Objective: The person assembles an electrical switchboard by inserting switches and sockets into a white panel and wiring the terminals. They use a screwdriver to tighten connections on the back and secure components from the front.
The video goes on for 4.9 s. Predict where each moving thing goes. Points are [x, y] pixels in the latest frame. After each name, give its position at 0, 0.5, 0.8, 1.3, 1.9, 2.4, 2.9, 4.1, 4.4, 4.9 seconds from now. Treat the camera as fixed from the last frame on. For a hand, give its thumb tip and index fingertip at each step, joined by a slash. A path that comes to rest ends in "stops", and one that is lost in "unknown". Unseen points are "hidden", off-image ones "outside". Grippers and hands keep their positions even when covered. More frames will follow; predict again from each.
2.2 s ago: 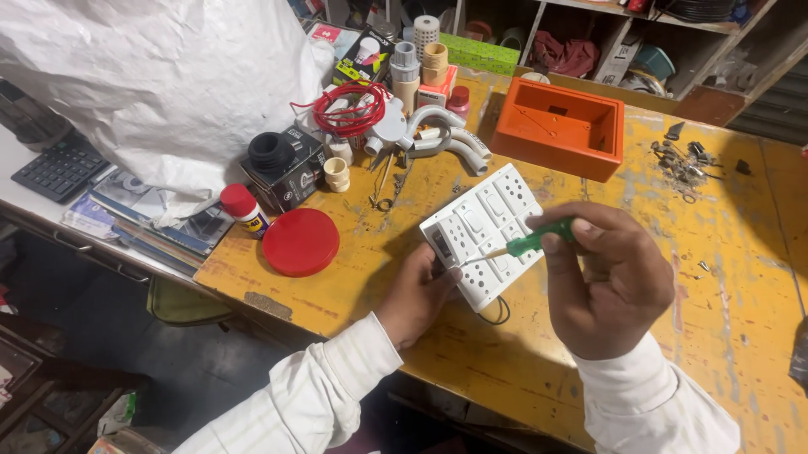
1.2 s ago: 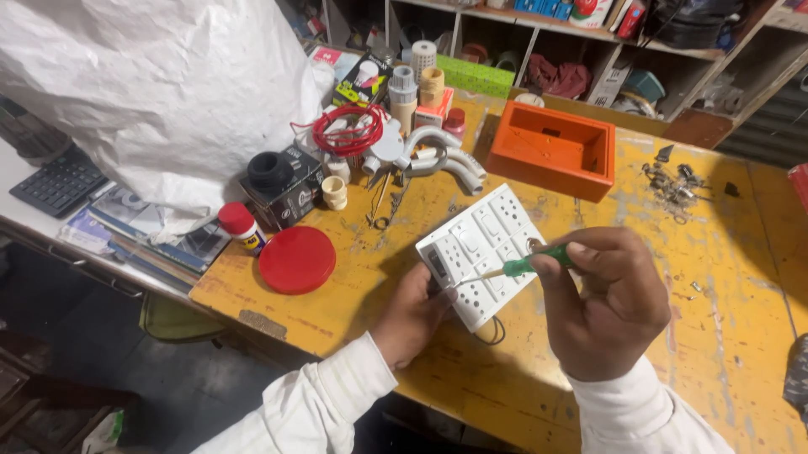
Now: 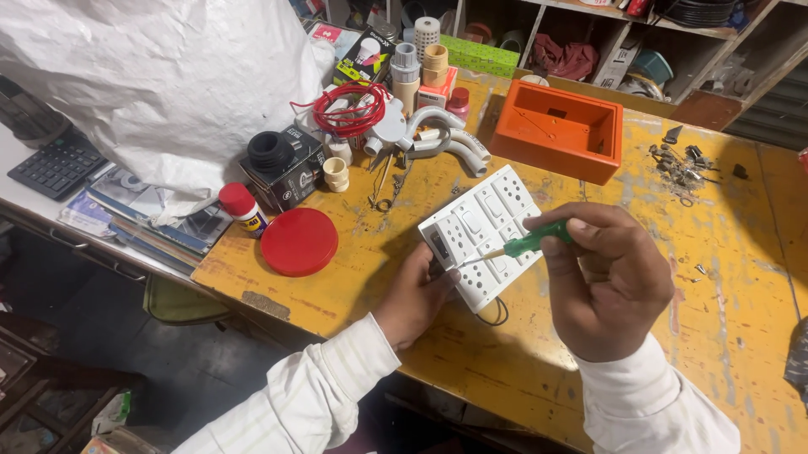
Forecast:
white switchboard panel: [485, 238] [484, 238] [484, 239] [485, 235] [484, 236] [491, 241] [487, 243] [464, 212] [475, 247] [473, 258]
green-handled screwdriver: [516, 247] [516, 250] [516, 250] [518, 247] [520, 246] [674, 183] [598, 214] stops
left hand: [458, 274]/[463, 246] [459, 275]/[463, 247] [457, 274]/[461, 247] [454, 273]/[462, 240] [457, 274]/[463, 244] [457, 276]/[453, 240] [430, 276]/[423, 263] [408, 201]/[412, 206] [415, 225]/[429, 228] [426, 246]/[433, 228]
right hand: [547, 235]/[577, 239] [542, 241]/[581, 254] [536, 237]/[579, 242] [542, 235]/[582, 242] [545, 235]/[580, 230] [746, 175]/[775, 190] [639, 226]/[646, 224] [566, 242]/[559, 234] [566, 238]/[567, 238] [495, 243]/[496, 235]

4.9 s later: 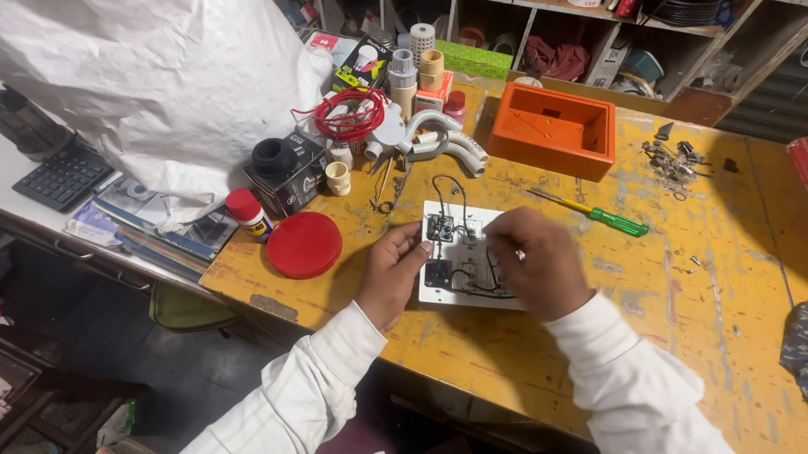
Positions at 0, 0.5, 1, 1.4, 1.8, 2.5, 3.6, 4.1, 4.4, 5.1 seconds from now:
white switchboard panel: [475, 256] [477, 262] [480, 262] [480, 259] [479, 261] [481, 262] [480, 262] [484, 256] [499, 230] [474, 246]
left hand: [428, 245]/[434, 228] [435, 256]/[431, 229] [433, 258]/[430, 225] [437, 258]/[432, 227] [435, 256]/[433, 227] [436, 255]/[432, 225] [433, 256]/[431, 225] [431, 244]/[435, 218] [441, 216]/[449, 189] [435, 201]/[455, 203]
right hand: [495, 240]/[496, 232] [465, 259]/[464, 251] [454, 258]/[458, 241] [448, 260]/[446, 236] [451, 260]/[447, 246] [456, 269]/[447, 254] [448, 276]/[436, 263] [542, 228]/[546, 219] [546, 236]/[550, 233] [629, 214]/[634, 194]

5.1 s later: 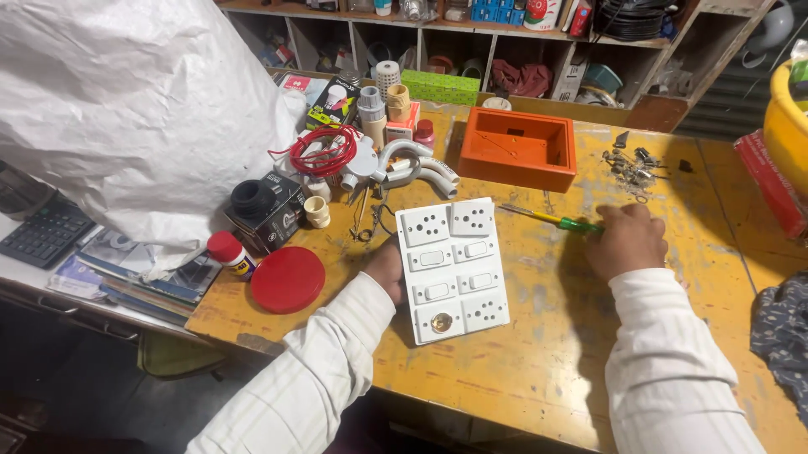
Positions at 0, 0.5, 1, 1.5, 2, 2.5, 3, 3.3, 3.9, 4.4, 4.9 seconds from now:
white switchboard panel: [452, 270] [462, 275] [457, 277] [457, 278] [450, 280] stops
green-handled screwdriver: [562, 222] [595, 196] [508, 223] [508, 226] [478, 226] [514, 198] [487, 265] [470, 274] [470, 277] [468, 280] [514, 213]
left hand: [412, 229]/[431, 230] [415, 231]/[437, 229] [412, 214]/[447, 224] [395, 205]/[446, 220] [395, 202]/[439, 219] [398, 200]/[441, 224] [392, 199]/[450, 226] [389, 198]/[452, 222] [391, 202]/[457, 226] [392, 201]/[455, 226] [392, 199]/[449, 227]
right hand: [590, 231]/[594, 213] [618, 180]/[656, 165] [530, 229]/[577, 218] [529, 232]/[580, 222] [483, 232]/[487, 217] [530, 200]/[540, 187] [464, 275]/[458, 208] [464, 278]/[447, 214] [454, 283]/[450, 225] [454, 283]/[450, 227] [514, 236]/[527, 212]

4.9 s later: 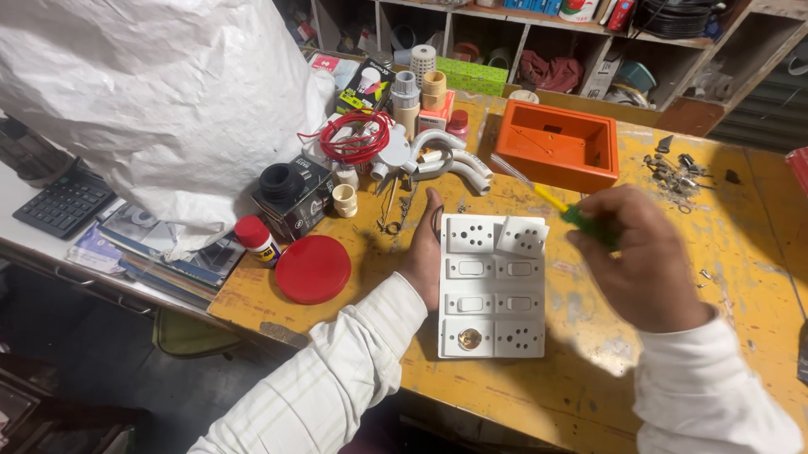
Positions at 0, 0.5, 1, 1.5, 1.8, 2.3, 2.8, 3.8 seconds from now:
white switchboard panel: [492, 286] [495, 290] [494, 286] [491, 290] [495, 290] [502, 301] [497, 294] [524, 314]
green-handled screwdriver: [567, 211] [579, 228] [554, 233] [538, 246] [544, 230] [544, 230] [537, 231] [579, 236]
left hand: [429, 191]/[489, 223] [435, 194]/[500, 221] [430, 193]/[499, 219] [434, 196]/[487, 217] [441, 196]/[495, 220] [460, 210]/[487, 229] [456, 207]/[478, 228] [484, 221]/[480, 227]
right hand: [567, 236]/[584, 211] [607, 219]/[681, 219] [569, 235]/[639, 229] [543, 260]/[605, 236] [580, 232]/[602, 221] [575, 218]/[601, 217] [556, 217]/[591, 222] [606, 253]/[611, 240]

